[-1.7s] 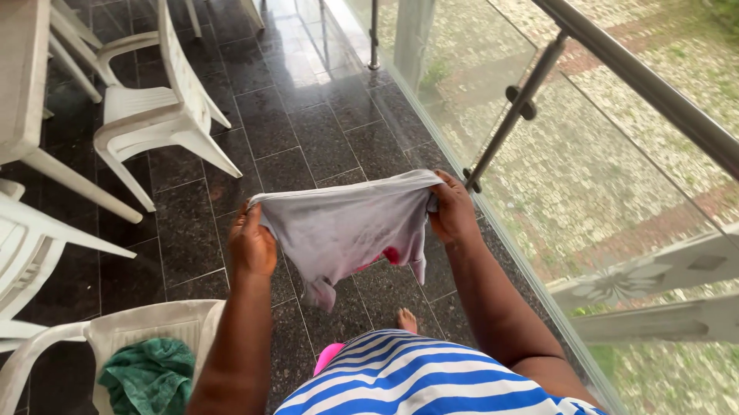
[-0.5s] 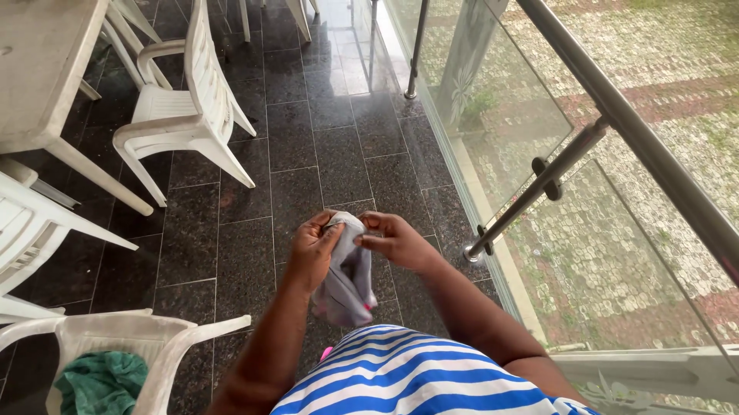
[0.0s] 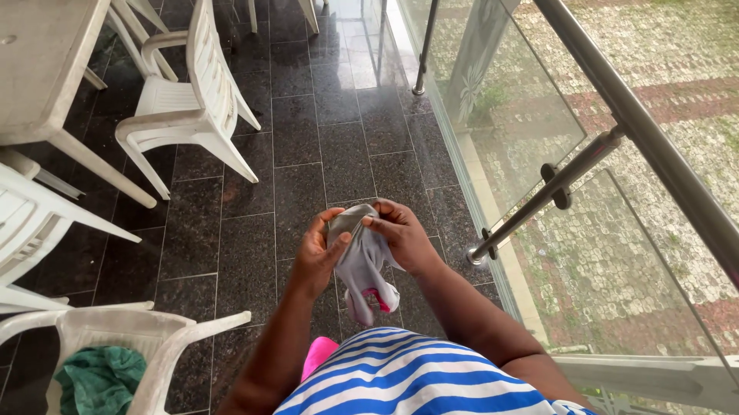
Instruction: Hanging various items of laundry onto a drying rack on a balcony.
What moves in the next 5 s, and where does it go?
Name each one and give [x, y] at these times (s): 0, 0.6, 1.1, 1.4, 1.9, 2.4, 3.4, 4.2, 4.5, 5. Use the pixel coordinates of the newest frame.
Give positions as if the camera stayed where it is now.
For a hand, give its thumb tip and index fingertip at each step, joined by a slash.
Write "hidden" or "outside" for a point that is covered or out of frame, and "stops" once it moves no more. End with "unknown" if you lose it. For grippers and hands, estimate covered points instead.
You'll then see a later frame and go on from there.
small grey shirt with red collar: [363, 259] [334, 201] [288, 175] [257, 203] [234, 190] [264, 144] [325, 100] [357, 104] [349, 108] [355, 80]
left hand: [350, 233]/[344, 213] [298, 201]/[299, 196] [256, 154]/[257, 150] [264, 171]/[267, 167] [234, 166]/[237, 163] [236, 146]/[231, 150] [270, 101]/[273, 101] [348, 86]/[350, 86] [359, 80]/[354, 81] [339, 80]/[337, 83]
right hand: [366, 218]/[366, 220] [366, 143]/[367, 147] [319, 145]/[319, 138] [270, 172]/[258, 139] [254, 148]/[251, 149] [298, 96]/[299, 95] [367, 60]/[369, 65] [377, 88]/[373, 82] [357, 97]/[351, 89] [362, 57]/[360, 61]

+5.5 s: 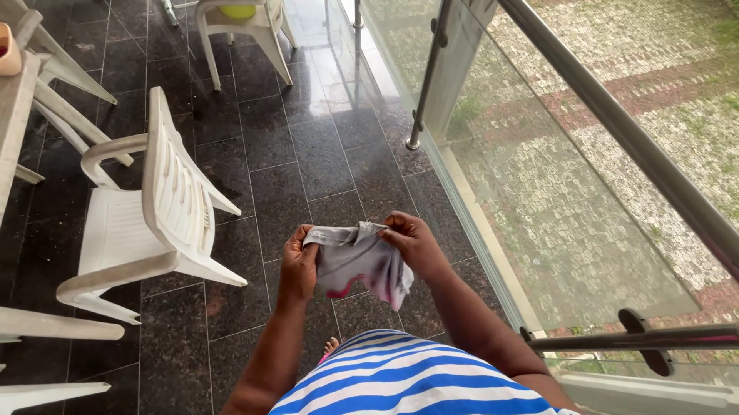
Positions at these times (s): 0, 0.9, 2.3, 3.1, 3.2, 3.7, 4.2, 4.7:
small grey shirt with red collar: [360, 261] [288, 248] [266, 228] [290, 212] [290, 209] [303, 191] [314, 187] [319, 197]
left hand: [317, 235]/[322, 234] [296, 223]/[291, 222] [259, 227]/[254, 232] [262, 219]/[258, 222] [259, 213]/[256, 216] [271, 182]/[272, 189] [300, 172]/[304, 171] [318, 170]/[320, 168]
right hand: [381, 232]/[382, 234] [290, 244]/[283, 228] [274, 181]/[273, 189] [312, 169]/[308, 174] [314, 163]/[311, 170] [337, 151]/[334, 156] [335, 167]/[327, 147] [321, 171]/[315, 164]

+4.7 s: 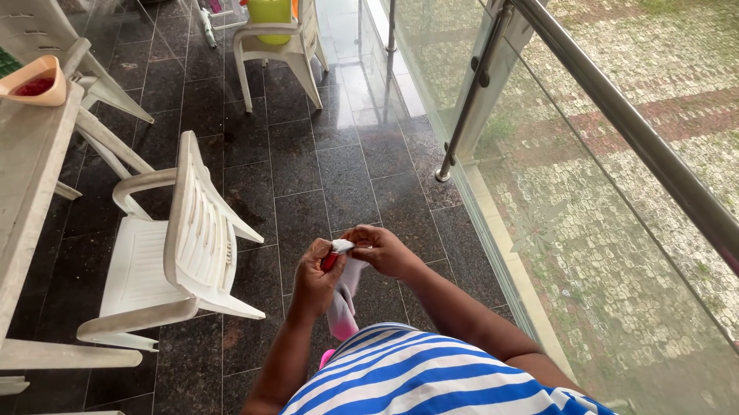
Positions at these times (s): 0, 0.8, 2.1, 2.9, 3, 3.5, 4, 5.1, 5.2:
small grey shirt with red collar: [344, 282] [365, 246] [345, 252] [337, 252] [337, 250] [328, 252] [366, 258] [392, 220] [390, 221]
left hand: [345, 255]/[347, 251] [331, 248]/[326, 253] [279, 233]/[286, 237] [283, 255]/[279, 262] [277, 249]/[273, 247] [276, 250]/[279, 251] [355, 241]/[353, 241] [361, 217]/[360, 215] [358, 209]/[358, 206]
right hand: [348, 251]/[342, 240] [389, 208]/[389, 209] [394, 219]/[390, 209] [394, 217]/[387, 213] [398, 215]/[393, 207] [399, 209]/[395, 211] [391, 233]/[384, 223] [422, 181]/[415, 183] [424, 179]/[418, 179]

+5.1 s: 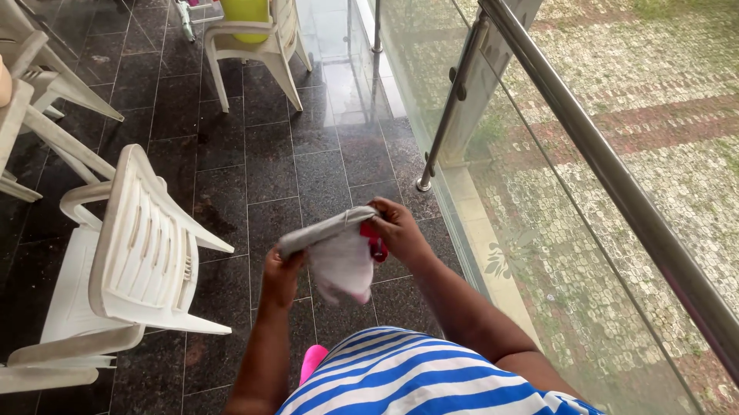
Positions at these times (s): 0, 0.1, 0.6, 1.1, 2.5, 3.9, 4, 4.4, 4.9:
small grey shirt with red collar: [337, 254] [334, 255] [338, 242] [298, 240] [206, 164] [268, 142] [269, 141] [284, 123] [310, 120]
left hand: [305, 249]/[306, 244] [301, 241]/[303, 235] [302, 221]/[308, 219] [306, 214]/[313, 209] [145, 157]/[144, 155] [212, 133]/[224, 143] [217, 126]/[228, 129] [274, 112]/[272, 107] [298, 104]/[290, 99]
right hand: [367, 214]/[360, 216] [371, 211]/[364, 211] [368, 219]/[365, 216] [309, 222]/[302, 205] [270, 138]/[266, 129] [322, 98]/[315, 97] [324, 100]/[318, 97] [308, 113]/[299, 100] [305, 101]/[302, 102]

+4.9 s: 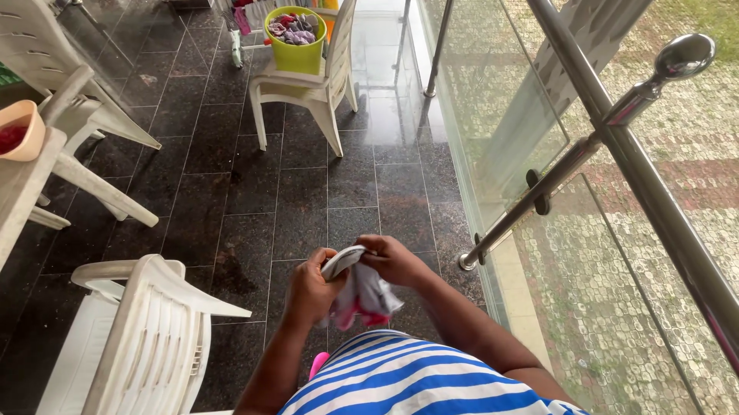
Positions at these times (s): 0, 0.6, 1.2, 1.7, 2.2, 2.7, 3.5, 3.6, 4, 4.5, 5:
small grey shirt with red collar: [360, 288] [337, 235] [311, 206] [270, 174] [237, 186] [237, 177] [259, 124] [263, 120] [283, 108] [278, 100] [291, 112]
left hand: [348, 271]/[338, 259] [288, 235]/[289, 239] [277, 219]/[270, 216] [206, 189]/[200, 185] [187, 193]/[189, 190] [200, 170]/[208, 171] [261, 141]/[255, 124] [270, 147]/[266, 132] [257, 140]/[262, 142] [260, 88]/[267, 86] [284, 87]/[278, 91]
right hand: [357, 258]/[352, 255] [389, 202]/[381, 205] [366, 167]/[357, 159] [319, 144]/[311, 144] [296, 140]/[291, 142] [267, 146]/[259, 145] [259, 109]/[253, 108] [262, 97]/[257, 98] [299, 60]/[291, 57] [315, 91]/[308, 82] [295, 99]/[291, 97]

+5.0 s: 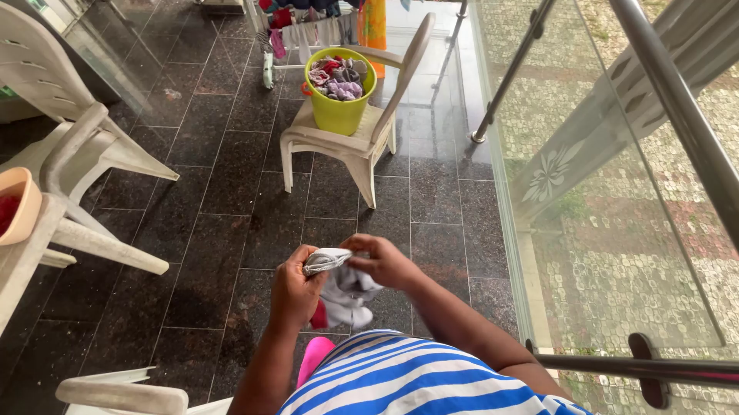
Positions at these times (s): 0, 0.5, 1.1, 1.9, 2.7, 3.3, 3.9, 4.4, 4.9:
small grey shirt with red collar: [339, 288] [323, 232] [262, 204] [202, 190] [192, 212] [223, 164] [253, 129] [261, 103] [246, 105]
left hand: [334, 262]/[325, 259] [298, 257]/[294, 241] [207, 195]/[216, 189] [159, 179]/[172, 180] [190, 192]/[203, 184] [206, 188]/[208, 184] [223, 154]/[219, 156] [200, 131]/[197, 130] [168, 102]/[178, 107]
right hand: [346, 261]/[339, 251] [340, 194]/[336, 203] [301, 162]/[296, 160] [253, 157]/[253, 158] [203, 192]/[194, 179] [237, 126]/[231, 123] [286, 79]/[284, 81] [304, 57]/[302, 60] [301, 70]/[300, 72]

